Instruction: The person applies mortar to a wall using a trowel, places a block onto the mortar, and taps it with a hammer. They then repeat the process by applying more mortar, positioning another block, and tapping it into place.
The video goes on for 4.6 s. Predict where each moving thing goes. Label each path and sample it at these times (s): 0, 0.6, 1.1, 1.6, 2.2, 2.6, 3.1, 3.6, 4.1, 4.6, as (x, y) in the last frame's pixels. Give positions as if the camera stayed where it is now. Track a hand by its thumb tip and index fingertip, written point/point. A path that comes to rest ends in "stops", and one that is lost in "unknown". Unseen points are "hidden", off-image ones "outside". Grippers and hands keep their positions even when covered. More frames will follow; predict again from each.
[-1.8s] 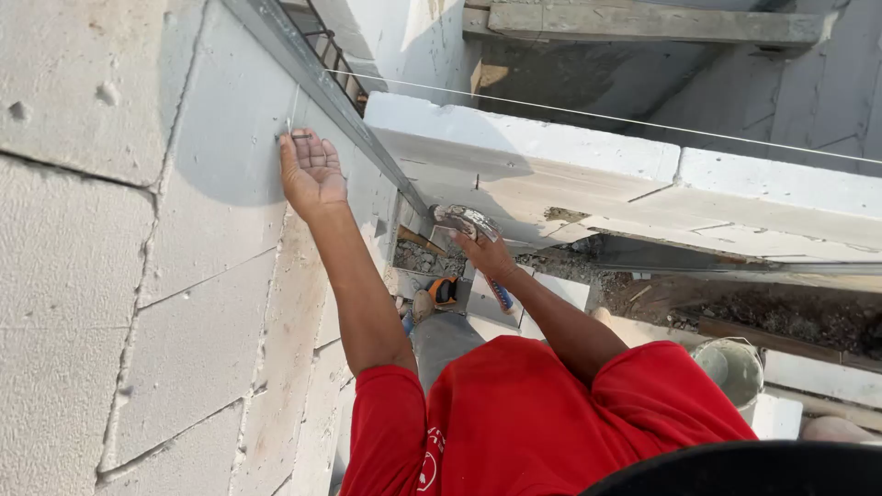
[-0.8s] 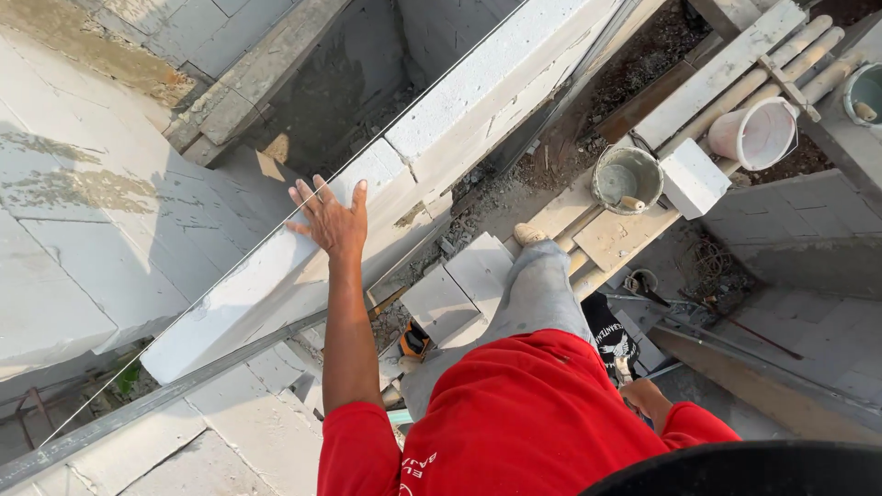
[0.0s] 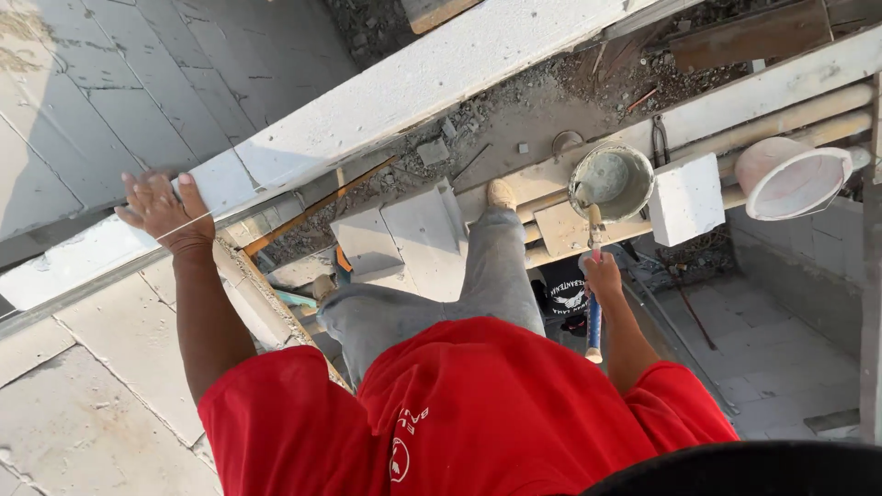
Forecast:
claw hammer with red, white and blue handle: (595, 282) (624, 248) (652, 214) (606, 188) (440, 275) (400, 298) (405, 317) stops
grey bucket of mortar: (611, 183) (611, 183) (611, 183) (611, 183) (611, 183) (611, 183) (611, 183) (611, 183) (611, 183) (648, 240)
trowel with wooden handle: (590, 209) (590, 209) (590, 209) (590, 209) (590, 209) (590, 209) (590, 209) (590, 209) (590, 209) (703, 259)
left hand: (182, 174)/(168, 175) (237, 152)/(238, 159) unknown
right hand: (584, 258)/(592, 260) (579, 283)/(593, 282) (612, 239)/(622, 234) (555, 234)/(563, 228) (476, 290)/(478, 284) (504, 259)/(508, 251) (496, 262)/(499, 250) (543, 280)/(553, 269) (683, 280)/(690, 280) (654, 276)/(659, 279)

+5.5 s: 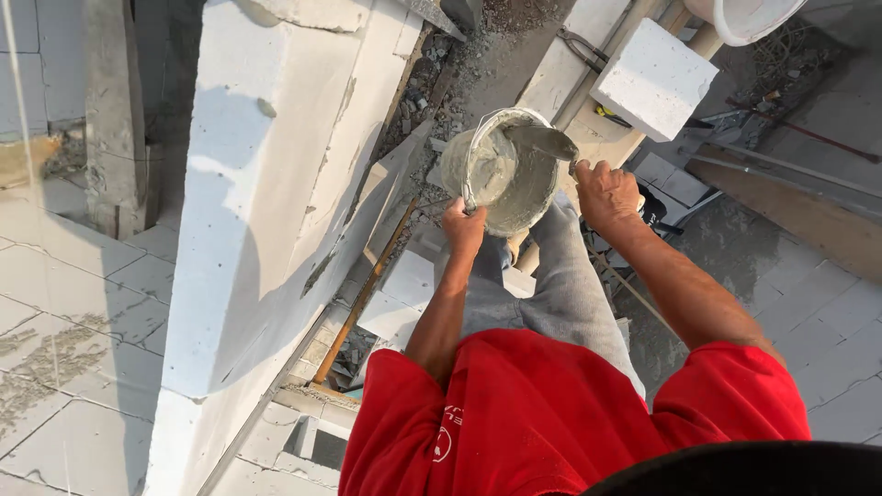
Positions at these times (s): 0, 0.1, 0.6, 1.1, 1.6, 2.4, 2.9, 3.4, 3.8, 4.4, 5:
grey bucket of mortar: (502, 171) (494, 170) (466, 164) (453, 172) (431, 244) (443, 254) (456, 233) (463, 214) (447, 207) (431, 242) (445, 236)
trowel with wooden handle: (565, 154) (545, 179) (442, 262) (380, 248) (331, 85) (377, 16) (331, 200) (407, 270) (392, 279) (362, 95) (338, 173)
left hand: (481, 206)/(475, 204) (466, 218)/(456, 219) (381, 278)/(376, 271) (364, 294)/(359, 288) (356, 338)/(353, 333) (359, 338)/(357, 332) (363, 325)/(360, 319) (363, 326)/(354, 315) (357, 324)/(353, 315) (352, 344)/(350, 343) (359, 338)/(357, 332)
right hand: (575, 192)/(582, 167) (554, 206)/(561, 187) (467, 298)/(477, 270) (407, 303)/(428, 279) (334, 65)/(333, 76) outside (358, 236)/(370, 233) (434, 299)/(427, 276) (424, 318)/(437, 296) (393, 81)/(364, 100) (369, 190)/(351, 208)

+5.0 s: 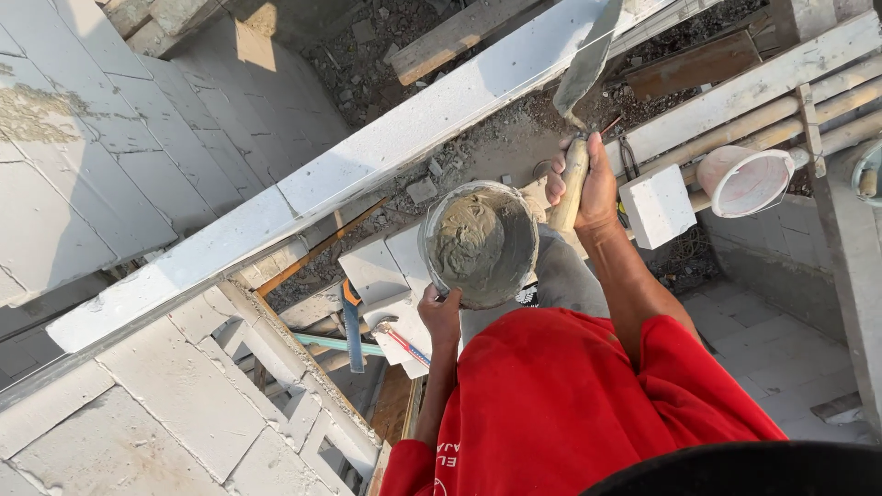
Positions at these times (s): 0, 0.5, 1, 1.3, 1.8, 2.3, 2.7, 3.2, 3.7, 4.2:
grey bucket of mortar: (480, 244) (488, 221) (491, 217) (469, 216) (439, 260) (441, 256) (446, 248) (444, 250) (446, 235) (434, 231)
trowel with wooden handle: (580, 113) (533, 206) (516, 242) (554, 111) (630, 34) (595, 72) (562, 117) (512, 165) (474, 254) (454, 173)
left hand: (457, 286)/(454, 280) (470, 270)/(458, 257) (459, 266)/(456, 259) (445, 268)/(441, 264) (424, 304)/(420, 298) (424, 302)/(420, 296) (428, 295)/(424, 293) (428, 293)/(425, 293) (430, 282)/(420, 270) (423, 281)/(420, 281)
right hand: (604, 137)/(568, 148) (553, 249)/(562, 236) (547, 277)/(555, 260) (586, 159)/(601, 137) (646, 85)/(653, 83) (590, 114)/(610, 111) (584, 120)/(576, 137) (520, 196)/(529, 195) (493, 267)/(493, 246) (487, 204)/(500, 180)

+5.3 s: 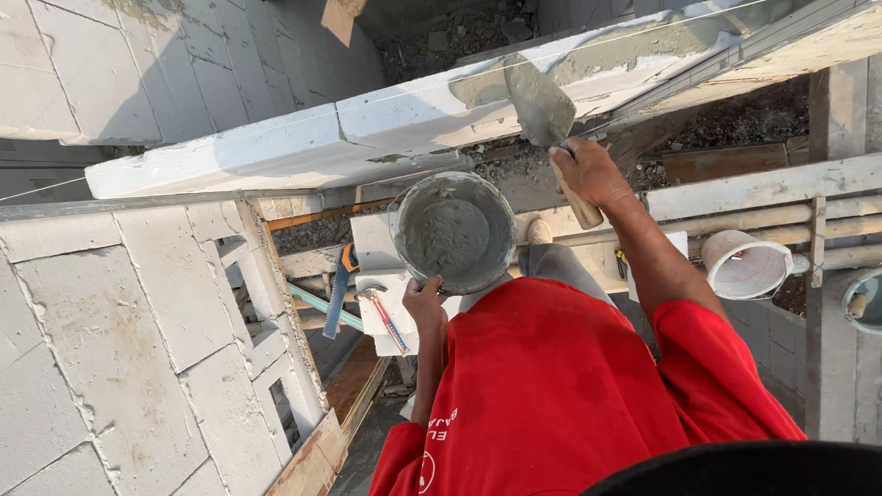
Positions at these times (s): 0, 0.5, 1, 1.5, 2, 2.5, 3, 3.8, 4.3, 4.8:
grey bucket of mortar: (453, 231) (451, 230) (449, 249) (450, 245) (526, 245) (620, 272) stops
trowel with wooden handle: (553, 127) (613, 133) (645, 64) (636, 112) (704, 262) (759, 306) (699, 272) hidden hidden hidden
long white concrete block: (428, 269) (428, 269) (428, 269) (428, 269) (428, 269) (428, 269) (428, 269) (428, 269) (428, 269) (476, 337)
left hand: (437, 277)/(434, 273) (439, 273)/(436, 269) (441, 275)/(439, 273) (454, 276)/(451, 274) (577, 265)/(571, 260) (666, 269)/(657, 266) (629, 289)/(616, 269) (517, 386)/(519, 389) (482, 391)/(494, 414) (484, 395)/(496, 405)
right hand: (548, 154)/(558, 166) (603, 174)/(599, 178) (615, 104)/(639, 87) (629, 148)/(605, 156) (709, 275)/(691, 278) (746, 321)/(741, 321) (706, 298)/(718, 297) (580, 299)/(588, 297) (471, 281)/(478, 271) (468, 282)/(481, 274)

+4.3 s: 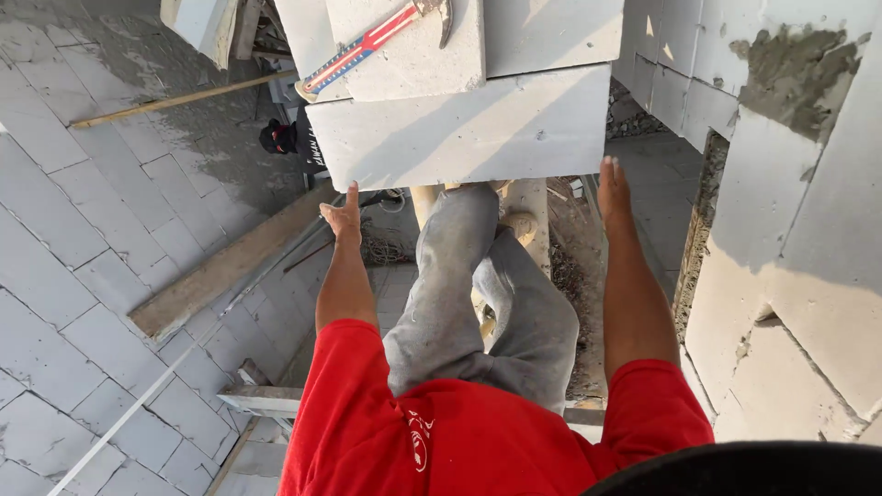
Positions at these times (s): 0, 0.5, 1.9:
long white concrete block: (462, 134) (468, 170) (581, 278)
left hand: (357, 186)/(321, 205) (350, 189)/(336, 203) (517, 405)/(532, 367)
right hand: (605, 160)/(613, 159) (608, 158)/(607, 166) (571, 453)/(564, 448)

